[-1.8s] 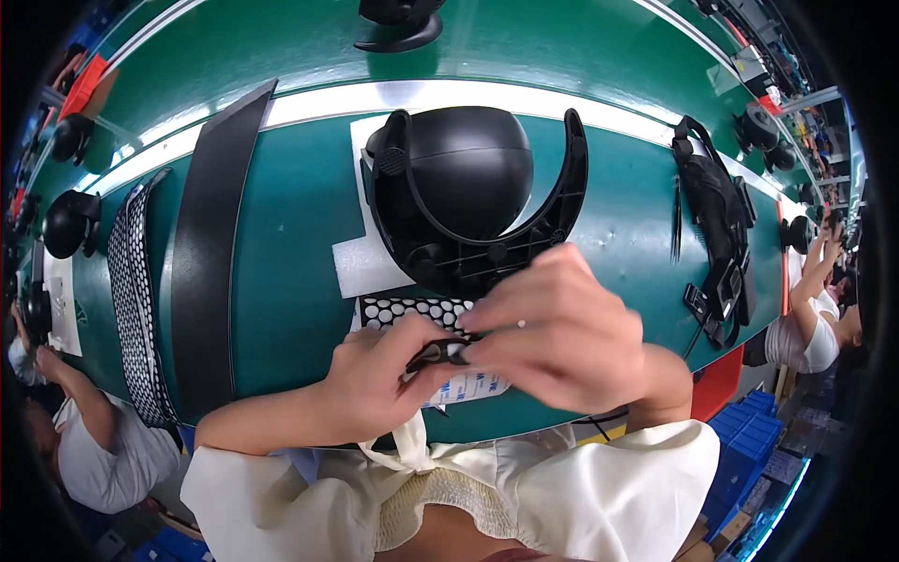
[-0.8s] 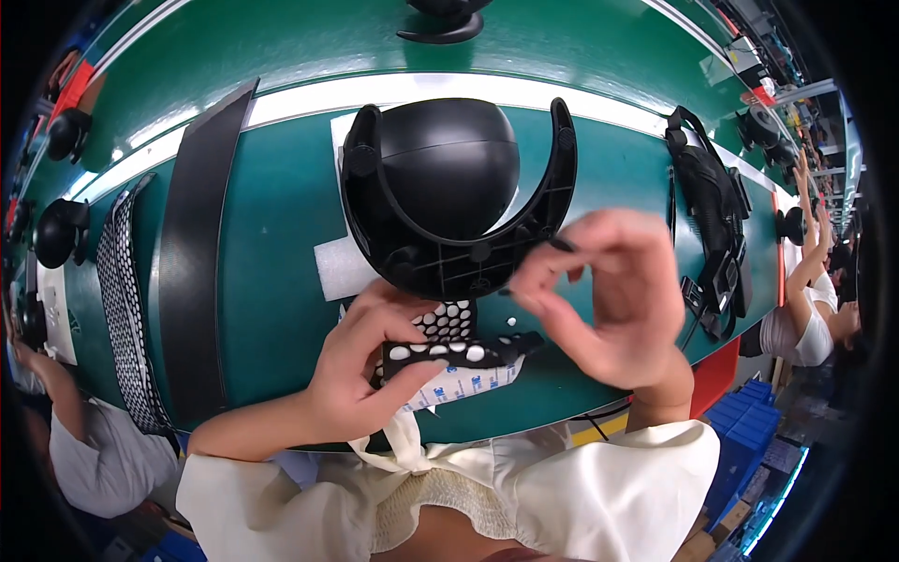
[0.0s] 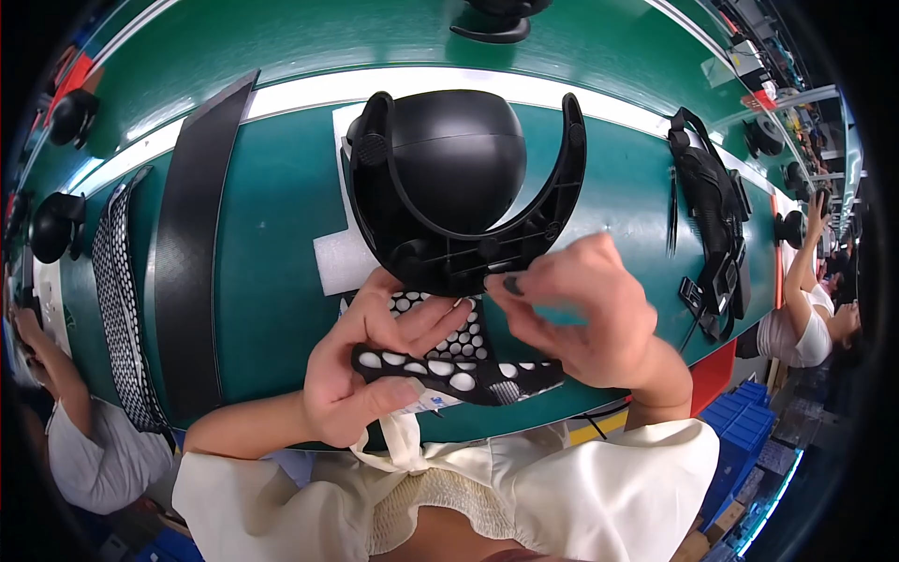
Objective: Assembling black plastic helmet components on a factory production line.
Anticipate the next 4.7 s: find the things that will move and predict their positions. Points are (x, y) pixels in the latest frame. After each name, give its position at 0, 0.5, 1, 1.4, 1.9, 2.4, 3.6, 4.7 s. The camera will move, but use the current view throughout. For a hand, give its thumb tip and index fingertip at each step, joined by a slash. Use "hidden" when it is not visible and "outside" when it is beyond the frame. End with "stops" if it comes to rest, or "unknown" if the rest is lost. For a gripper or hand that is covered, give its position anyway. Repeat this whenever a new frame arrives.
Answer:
black dotted adhesive pad sheet with 3M backing: (452, 378) (438, 371) (441, 366) (474, 363) (475, 363) (473, 360) (461, 341) (477, 356)
black round plastic unit with crescent base: (458, 185) (458, 176) (454, 184) (462, 173) (465, 175) (455, 187) outside outside
black round plastic unit with crescent base: (497, 14) (497, 14) (497, 14) (497, 14) (497, 14) (497, 14) (497, 14) (486, 182)
left hand: (411, 384)/(409, 359) (387, 356)/(395, 328) (395, 354)/(396, 332) (448, 360)/(442, 335) (442, 356)/(436, 334) (449, 350)/(447, 328) (441, 317)/(434, 299) (477, 347)/(472, 319)
right hand: (518, 305)/(519, 278) (513, 316)/(515, 318) (525, 296)/(520, 288) (569, 230)/(567, 214) (558, 239)/(565, 218) (538, 222)/(516, 218) (476, 23)/(507, 26) (509, 75)/(479, 124)

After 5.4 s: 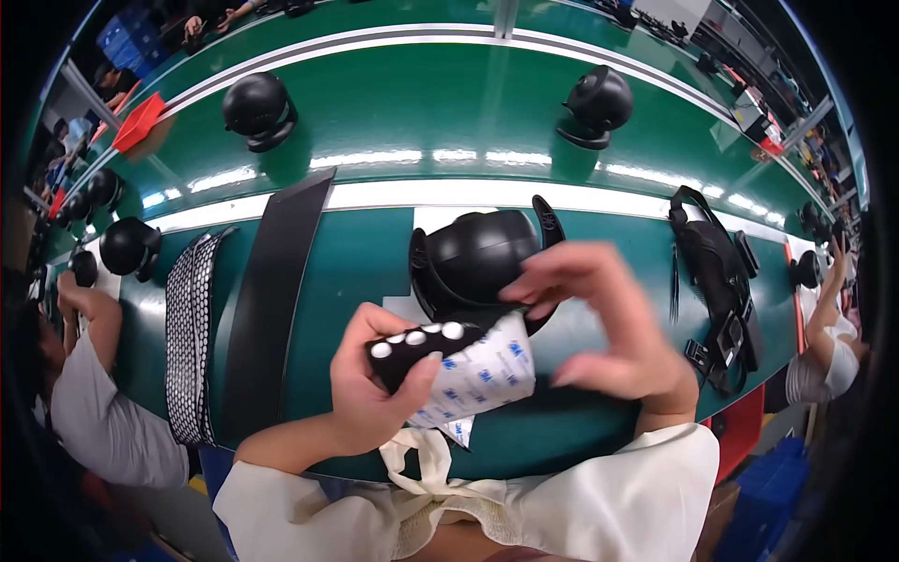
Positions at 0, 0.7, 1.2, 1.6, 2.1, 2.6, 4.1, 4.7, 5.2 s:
black dotted adhesive pad sheet with 3M backing: (457, 365) (463, 376) (460, 379) (455, 376) (457, 372) (464, 372) (456, 384) (437, 378) (451, 383)
black round plastic unit with crescent base: (480, 267) (480, 267) (480, 267) (480, 267) (480, 267) (480, 267) (494, 241) (520, 244) (485, 267)
left hand: (437, 368)/(409, 339) (454, 386)/(446, 341) (451, 373)/(456, 349) (440, 377)/(428, 354) (436, 374)/(418, 352) (435, 368)/(416, 350) (434, 375)/(430, 355) (399, 359)/(395, 299) (415, 366)/(410, 339)
right hand: (554, 352)/(549, 257) (514, 397)/(509, 338) (512, 377)/(511, 363) (563, 353)/(591, 340) (526, 372)/(552, 272) (522, 356)/(544, 298) (458, 285)/(424, 264) (436, 316)/(403, 269) (510, 283)/(505, 261)

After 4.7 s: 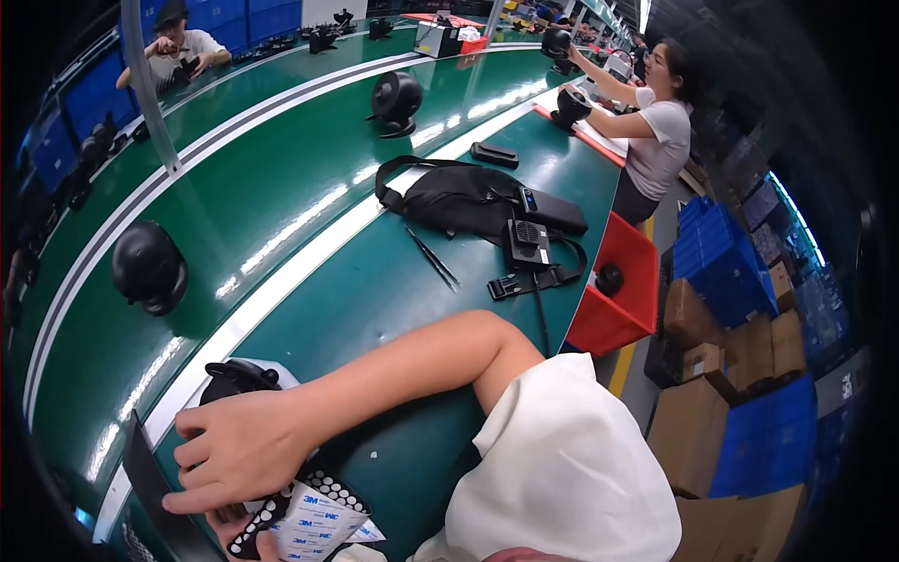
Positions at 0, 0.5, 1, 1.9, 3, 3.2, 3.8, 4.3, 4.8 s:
black dotted adhesive pad sheet with 3M backing: (302, 520) (309, 518) (300, 524) (293, 527) (292, 522) (283, 510) (290, 527) (291, 543) (303, 536)
black round plastic unit with crescent base: (246, 386) (222, 444) (254, 432) (248, 437) (246, 430) stops
black round plastic unit with crescent base: (149, 266) (149, 266) (149, 266) (149, 266) (322, 250) (336, 256) stops
left hand: (263, 531)/(224, 493) (274, 529)/(257, 512) (285, 532)/(272, 524) (285, 531)/(268, 521) (277, 537)/(242, 516) (275, 520)/(244, 499) (284, 526)/(259, 529) (303, 532)/(276, 524) (313, 535)/(285, 539)
right hand: (230, 502)/(180, 495) (236, 447)/(212, 442) (254, 364)/(255, 362) (246, 341)/(227, 317) (353, 264)/(313, 189) (378, 270)/(333, 209) (307, 502)/(283, 488) (305, 520)/(270, 519) (308, 539)/(287, 541)

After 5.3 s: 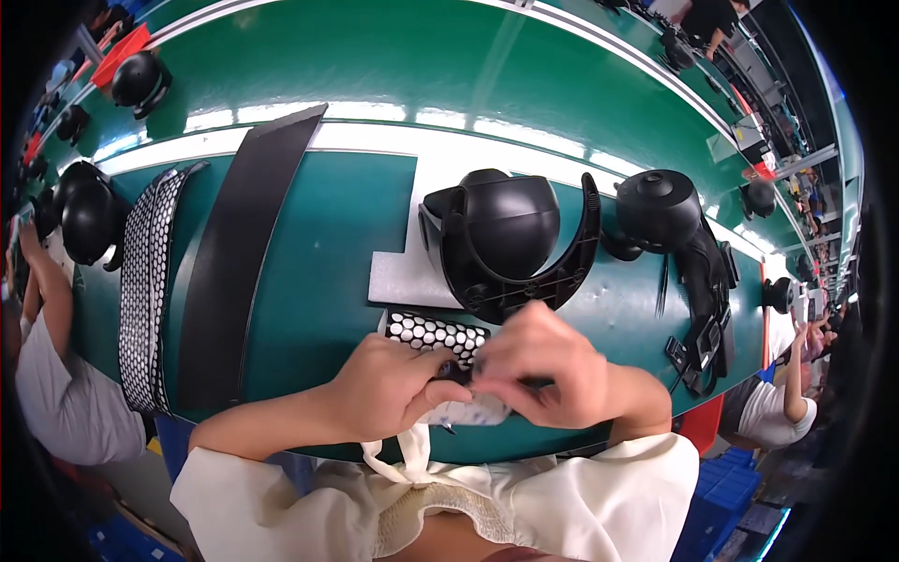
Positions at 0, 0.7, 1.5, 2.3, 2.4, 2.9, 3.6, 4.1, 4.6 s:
black dotted adhesive pad sheet with 3M backing: (461, 391) (460, 394) (463, 389) (468, 390) (469, 390) (459, 384) (460, 362) (454, 376) (448, 381)
left hand: (463, 398)/(449, 372) (436, 384)/(461, 367) (426, 372)/(451, 371) (424, 368)/(458, 362) (421, 368)/(457, 361) (408, 346)/(449, 363) (430, 372)/(423, 330) (441, 381)/(443, 353) (438, 382)/(440, 360)
right hand: (482, 387)/(489, 372) (495, 307)/(515, 256) (512, 321)/(567, 233) (549, 281)/(547, 275) (550, 280)/(548, 276) (534, 301)/(538, 293) (502, 363)/(503, 321) (497, 373)/(499, 347) (512, 384)/(505, 360)

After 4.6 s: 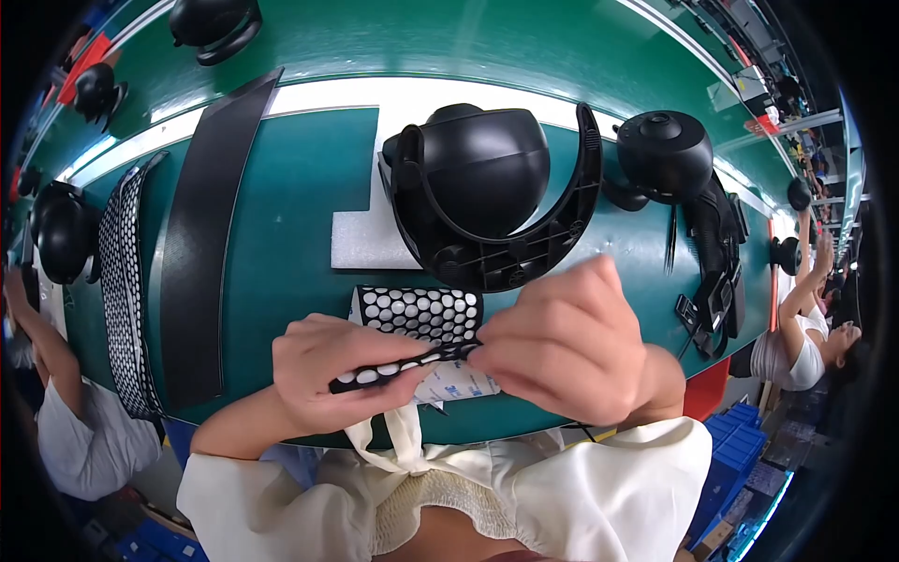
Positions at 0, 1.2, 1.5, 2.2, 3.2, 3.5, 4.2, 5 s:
black dotted adhesive pad sheet with 3M backing: (428, 371) (449, 376) (470, 379) (476, 379) (471, 382) (470, 381) (468, 379) (471, 386)
black round plastic unit with crescent base: (485, 191) (485, 191) (486, 195) (498, 196) (521, 195) (527, 193) (505, 196) (495, 199)
left hand: (419, 369)/(417, 346) (453, 372)/(444, 353) (471, 377)/(473, 355) (471, 384)/(470, 362) (468, 391)/(460, 362) (467, 385)/(458, 363) (460, 381)/(472, 350) (469, 386)/(477, 358)
right hand: (505, 370)/(493, 348) (513, 388)/(515, 393) (548, 294)/(584, 242) (541, 309)/(540, 295) (587, 243)/(593, 231) (581, 238)/(589, 226) (559, 223)/(546, 198) (511, 287)/(531, 199)

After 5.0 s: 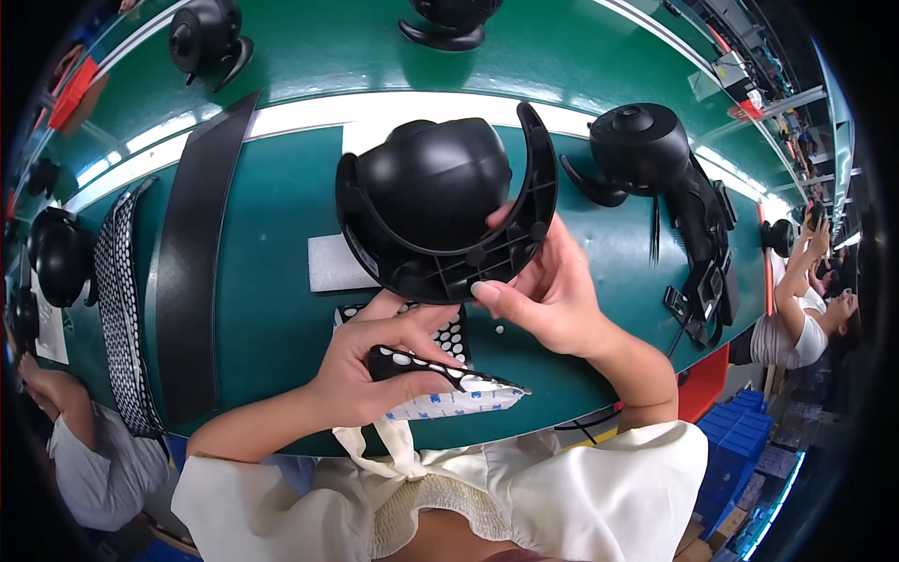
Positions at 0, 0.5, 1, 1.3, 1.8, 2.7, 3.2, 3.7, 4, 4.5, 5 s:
black dotted adhesive pad sheet with 3M backing: (449, 388) (442, 380) (440, 370) (445, 367) (449, 373) (439, 358) (432, 352) (427, 344) stops
black round plastic unit with crescent base: (442, 204) (361, 25) outside (523, 4) stops
black round plastic unit with crescent base: (449, 17) (449, 17) (449, 17) (449, 17) (546, 7) (468, 210) (459, 208) (459, 208) (459, 208) (455, 219) (452, 216)
left hand: (447, 388)/(453, 360) (445, 367)/(446, 351) (447, 353)/(447, 339) (448, 350)/(452, 336) (453, 349)/(461, 334) (421, 340)/(422, 315) (389, 349)/(404, 332) (385, 344)/(400, 325) (379, 343)/(407, 317) (398, 332)/(410, 315) (411, 328)/(411, 308)
right hand: (481, 289)/(496, 203) (447, 83)/(457, 93) (342, 77)/(376, 57) outside outside (564, 60)/(539, 89) (497, 339)/(491, 303) (483, 325)/(485, 313) (502, 225)/(507, 213) (425, 181)/(420, 174) (425, 188)/(426, 178)

